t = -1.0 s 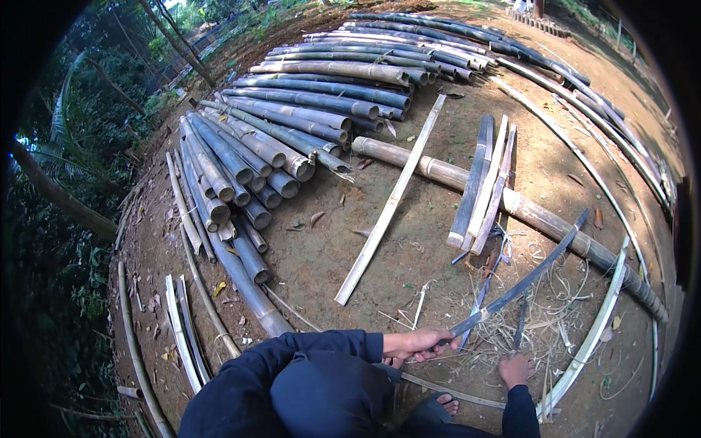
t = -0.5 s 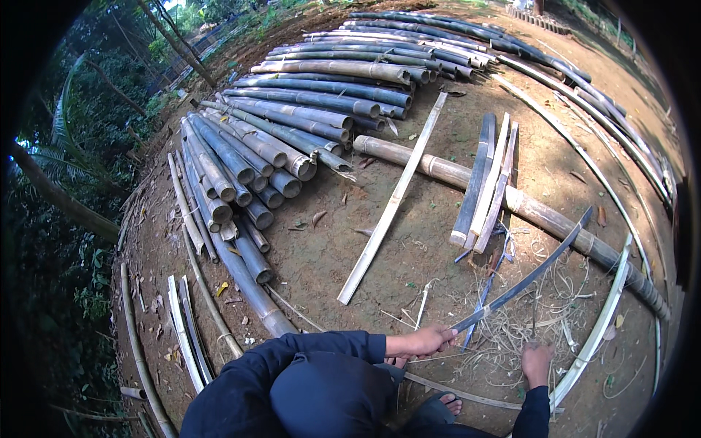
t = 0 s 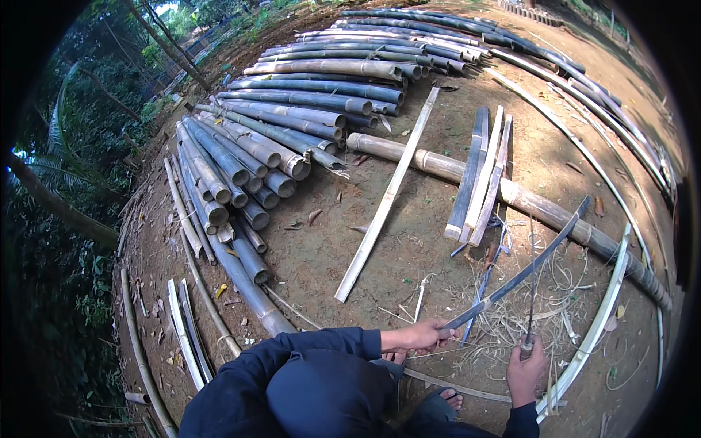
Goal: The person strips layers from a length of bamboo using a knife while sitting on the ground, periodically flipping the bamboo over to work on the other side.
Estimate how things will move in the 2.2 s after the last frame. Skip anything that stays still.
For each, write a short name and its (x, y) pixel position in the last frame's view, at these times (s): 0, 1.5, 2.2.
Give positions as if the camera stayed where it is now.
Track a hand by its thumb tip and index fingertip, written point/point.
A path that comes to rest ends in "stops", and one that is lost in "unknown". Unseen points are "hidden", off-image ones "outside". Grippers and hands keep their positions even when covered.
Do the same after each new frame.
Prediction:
dark split bamboo strip: (522, 275) (515, 280) (508, 282)
long-bladed knife: (531, 296) (477, 303) (511, 285)
left hand: (454, 332)/(457, 338) (443, 335)/(435, 344) (435, 337)/(426, 347)
right hand: (521, 344)/(526, 342) (486, 349)/(494, 324) (510, 334)/(515, 316)

